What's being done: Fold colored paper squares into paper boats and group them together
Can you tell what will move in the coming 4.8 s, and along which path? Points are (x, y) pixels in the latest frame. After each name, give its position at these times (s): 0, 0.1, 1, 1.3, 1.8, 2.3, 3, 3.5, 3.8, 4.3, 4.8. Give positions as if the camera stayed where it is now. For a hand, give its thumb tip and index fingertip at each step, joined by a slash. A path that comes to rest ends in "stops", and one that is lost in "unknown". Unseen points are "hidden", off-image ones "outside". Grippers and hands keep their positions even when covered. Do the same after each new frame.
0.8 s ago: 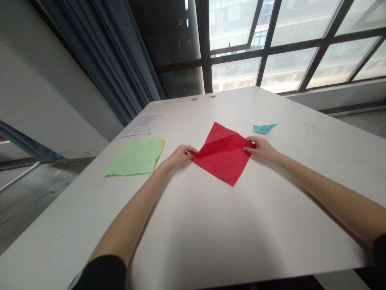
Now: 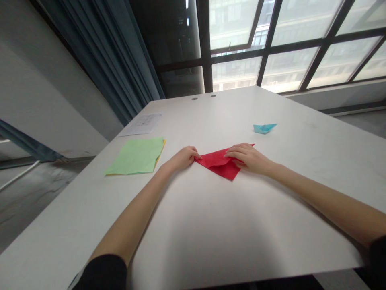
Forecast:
red paper square: (224, 161) (224, 160) (223, 160) (223, 160) (224, 160) (223, 159) (224, 160) (222, 161) (217, 159) (216, 161) (222, 160)
left hand: (192, 158)/(202, 160) (190, 158)/(202, 160) (189, 157)/(201, 159) (189, 157)/(201, 159) (191, 157)/(200, 159) (217, 164)/(214, 153) (217, 166)/(198, 154) (212, 168)/(194, 154) (199, 157)/(194, 148) (199, 158)/(195, 148) (199, 158)/(190, 146)
right hand: (237, 160)/(224, 158) (235, 166)/(225, 167) (235, 173)/(229, 178) (238, 175)/(230, 179) (233, 181)/(230, 178) (232, 179)/(231, 179) (230, 165)/(231, 149) (236, 163)/(237, 146) (239, 165)/(235, 147) (240, 157)/(235, 157) (242, 146)/(241, 150)

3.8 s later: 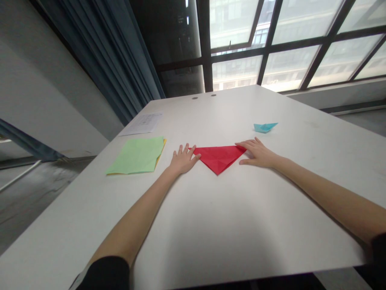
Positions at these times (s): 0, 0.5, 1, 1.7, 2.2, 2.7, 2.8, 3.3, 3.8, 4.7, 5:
red paper square: (218, 157) (217, 158) (223, 158) (222, 149) (220, 152) stops
left hand: (200, 155)/(195, 146) (200, 156)/(196, 146) (200, 156)/(191, 144) (205, 144)/(186, 132) (202, 141)/(186, 128) (199, 143)/(203, 140) (204, 147)/(205, 140) (207, 148)/(205, 139) (210, 148)/(208, 138) stops
right hand: (240, 163)/(236, 145) (241, 155)/(236, 154) (243, 144)/(242, 147) (245, 139)/(246, 135) (241, 144)/(238, 140) (240, 146)/(237, 140) (240, 146)/(236, 140) (239, 147)/(238, 144) (236, 149)/(235, 145) (238, 147)/(236, 141) (238, 146)/(237, 138)

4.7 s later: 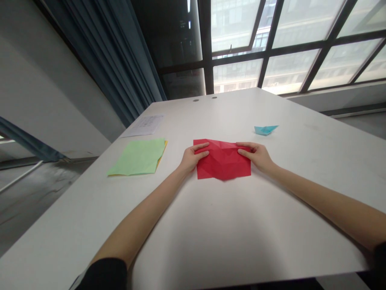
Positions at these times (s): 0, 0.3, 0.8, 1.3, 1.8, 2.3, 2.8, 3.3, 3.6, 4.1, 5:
red paper square: (223, 160) (223, 158) (213, 148) (224, 154) (226, 154) (226, 154) (223, 151) (222, 151) (222, 153) (223, 158) (223, 164)
left hand: (211, 153)/(209, 144) (211, 151)/(208, 142) (202, 146)/(196, 135) (186, 138)/(192, 139) (204, 156)/(205, 148) (206, 154)/(208, 148) (206, 151)/(204, 141) (206, 148)/(203, 141) (205, 150)/(204, 143) (208, 148)/(206, 147) (211, 156)/(212, 157)
right hand: (239, 151)/(236, 145) (239, 150)/(238, 142) (244, 142)/(245, 133) (245, 151)/(243, 144) (243, 146)/(241, 142) (243, 146)/(241, 143) (242, 149)/(239, 143) (241, 148)/(239, 143) (241, 148)/(240, 144) (240, 148)/(239, 145) (236, 151)/(236, 151)

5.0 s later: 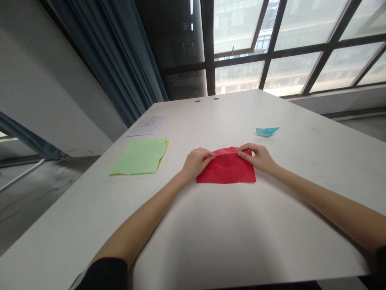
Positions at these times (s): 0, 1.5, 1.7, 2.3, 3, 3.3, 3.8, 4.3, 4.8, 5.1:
red paper square: (226, 166) (226, 172) (227, 174) (220, 157) (234, 162) (237, 162) (235, 162) (231, 159) (228, 163) (228, 160)
left hand: (213, 157)/(214, 158) (219, 160)/(221, 161) (219, 160)/(225, 157) (208, 150)/(211, 149) (217, 161)/(223, 159) (219, 166)/(226, 164) (220, 167)/(229, 165) (215, 159)/(220, 157) (216, 154)/(222, 151) (221, 154)/(224, 151)
right hand: (239, 153)/(238, 153) (234, 158)/(232, 160) (233, 159)/(231, 161) (239, 153)/(238, 140) (250, 139)/(239, 140) (241, 148)/(237, 145) (245, 151)/(240, 146) (250, 138)/(242, 143) (236, 156)/(233, 156) (237, 154)/(236, 154)

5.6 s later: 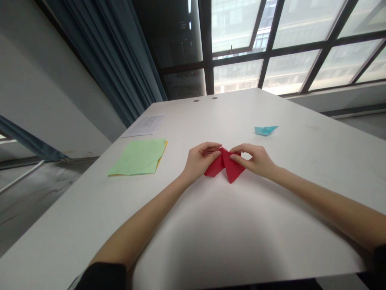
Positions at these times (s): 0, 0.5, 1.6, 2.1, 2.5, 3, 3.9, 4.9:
red paper square: (225, 163) (225, 160) (223, 147) (225, 156) (222, 153) (218, 153) (223, 160) (225, 161)
left hand: (221, 153)/(221, 147) (220, 153)/(221, 146) (212, 142)/(208, 143) (219, 149)/(216, 149) (216, 149)/(211, 148) (209, 151)/(207, 149) (219, 155)/(217, 152) (217, 165)/(213, 159)
right hand: (233, 157)/(231, 155) (232, 162)/(230, 156) (230, 170)/(232, 148) (232, 155)/(230, 153) (235, 150)/(232, 154) (234, 156)/(232, 150) (230, 160)/(228, 152) (238, 159)/(236, 156)

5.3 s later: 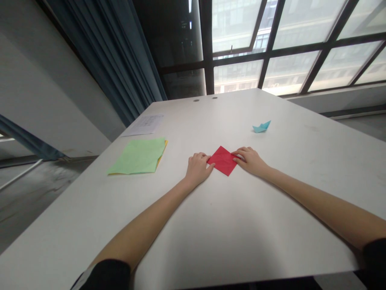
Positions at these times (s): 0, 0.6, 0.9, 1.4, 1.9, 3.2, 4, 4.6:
left hand: (214, 163)/(211, 158) (213, 164)/(211, 162) (213, 164)/(211, 162) (213, 165)/(217, 163) (214, 159)/(212, 152) (206, 158)/(217, 155) (203, 147)/(204, 143) (210, 153)/(210, 144)
right hand: (235, 158)/(232, 155) (235, 159)/(233, 154) (237, 160)/(233, 157) (237, 162)/(231, 162) (238, 153)/(237, 152) (244, 140)/(241, 128) (241, 146)/(240, 134) (238, 151)/(235, 143)

